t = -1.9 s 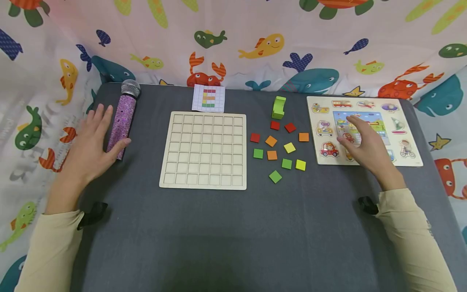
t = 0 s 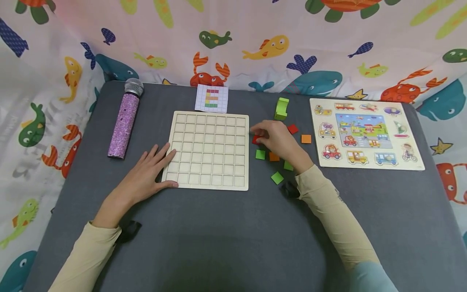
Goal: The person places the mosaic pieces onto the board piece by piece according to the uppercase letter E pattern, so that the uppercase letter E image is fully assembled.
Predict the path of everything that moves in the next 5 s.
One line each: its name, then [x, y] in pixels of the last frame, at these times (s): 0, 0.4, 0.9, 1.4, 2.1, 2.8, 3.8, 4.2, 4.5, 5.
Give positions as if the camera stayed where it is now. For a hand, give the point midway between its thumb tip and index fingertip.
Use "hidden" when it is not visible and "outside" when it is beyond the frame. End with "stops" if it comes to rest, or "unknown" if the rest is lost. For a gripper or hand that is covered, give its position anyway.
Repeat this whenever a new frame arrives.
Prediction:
red square tile: [256, 140] [245, 130] [214, 130] [198, 128] stops
red square tile: [278, 127] [278, 127] [278, 127] [278, 127] [278, 127] [278, 127] [278, 127] [276, 129] [276, 129] [268, 130]
right hand: [254, 136] [242, 131] [212, 125] [196, 123] [198, 122] [206, 123] [279, 128] [277, 129] [275, 130] [266, 129]

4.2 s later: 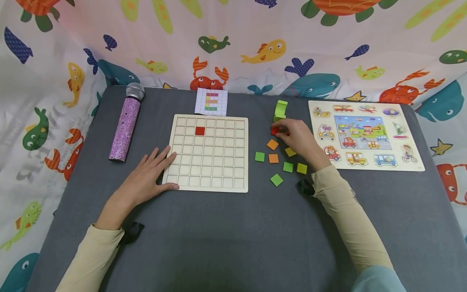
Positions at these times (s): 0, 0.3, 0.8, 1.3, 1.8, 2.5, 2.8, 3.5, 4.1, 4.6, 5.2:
red square tile: [275, 131] [275, 131] [266, 132] [236, 131] [210, 131] stops
red square tile: [291, 131] [291, 131] [291, 131] [291, 131] [291, 131] [291, 131] [291, 131] [291, 131] [291, 132] [278, 131] [242, 133]
right hand: [276, 131] [274, 132] [265, 131] [235, 129] [209, 128] [209, 128] [218, 125] [288, 124] [290, 130] [277, 127] [241, 128]

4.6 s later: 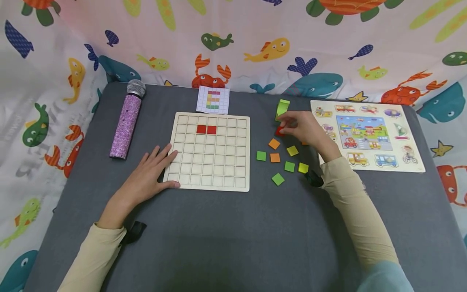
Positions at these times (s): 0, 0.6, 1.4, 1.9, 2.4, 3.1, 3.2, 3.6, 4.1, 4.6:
red square tile: [280, 131] [244, 132] [221, 130] stops
yellow square tile: [293, 150] [293, 150] [293, 150] [293, 150] [292, 150] [292, 151] [292, 151] [295, 149] [282, 145] [252, 141]
right hand: [279, 127] [243, 127] [220, 126] [220, 126] [240, 127] [291, 148] [292, 149] [293, 149] [283, 141] [253, 137]

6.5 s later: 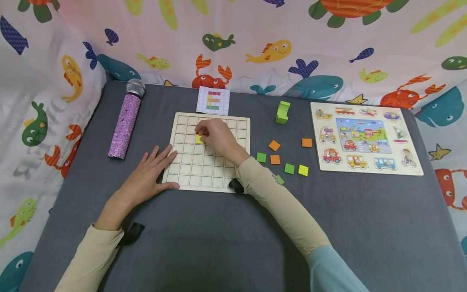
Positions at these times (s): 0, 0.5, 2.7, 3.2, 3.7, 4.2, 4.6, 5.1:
orange square tile: [274, 145] [274, 145] [239, 145] [204, 148] [199, 148] stops
right hand: [201, 136] [208, 137] [237, 143] [204, 146] [197, 145] [198, 146] [223, 141] [264, 148]

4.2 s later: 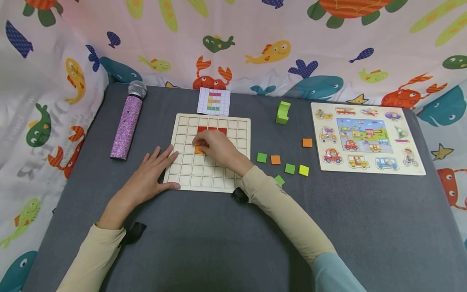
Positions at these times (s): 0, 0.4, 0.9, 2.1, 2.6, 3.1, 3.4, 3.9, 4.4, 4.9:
orange square tile: [275, 160] [275, 160] [275, 160] [269, 154] [237, 149] [210, 149] stops
right hand: [199, 147] [223, 141] [264, 149] [264, 151] [233, 147] [207, 146] [206, 146] [207, 147] [230, 143] [293, 137]

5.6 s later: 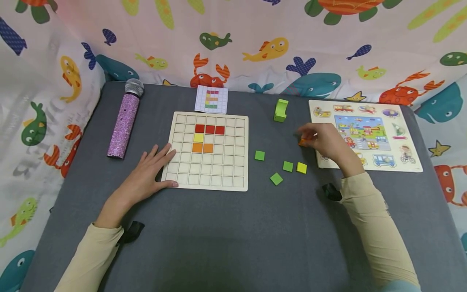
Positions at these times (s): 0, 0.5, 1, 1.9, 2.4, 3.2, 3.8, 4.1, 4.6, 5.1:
orange square tile: [304, 141] [279, 136] [245, 141] [219, 149] [218, 150] [218, 149] [218, 149] [218, 149] [218, 149] hidden
yellow square tile: [301, 168] [301, 168] [301, 168] [301, 168] [301, 168] [302, 168] [301, 166] [285, 151] [240, 152] [203, 159]
right hand: [300, 138] [278, 132] [243, 137] [216, 146] [218, 147] [295, 156] [298, 160] [283, 147] [237, 149] [200, 153]

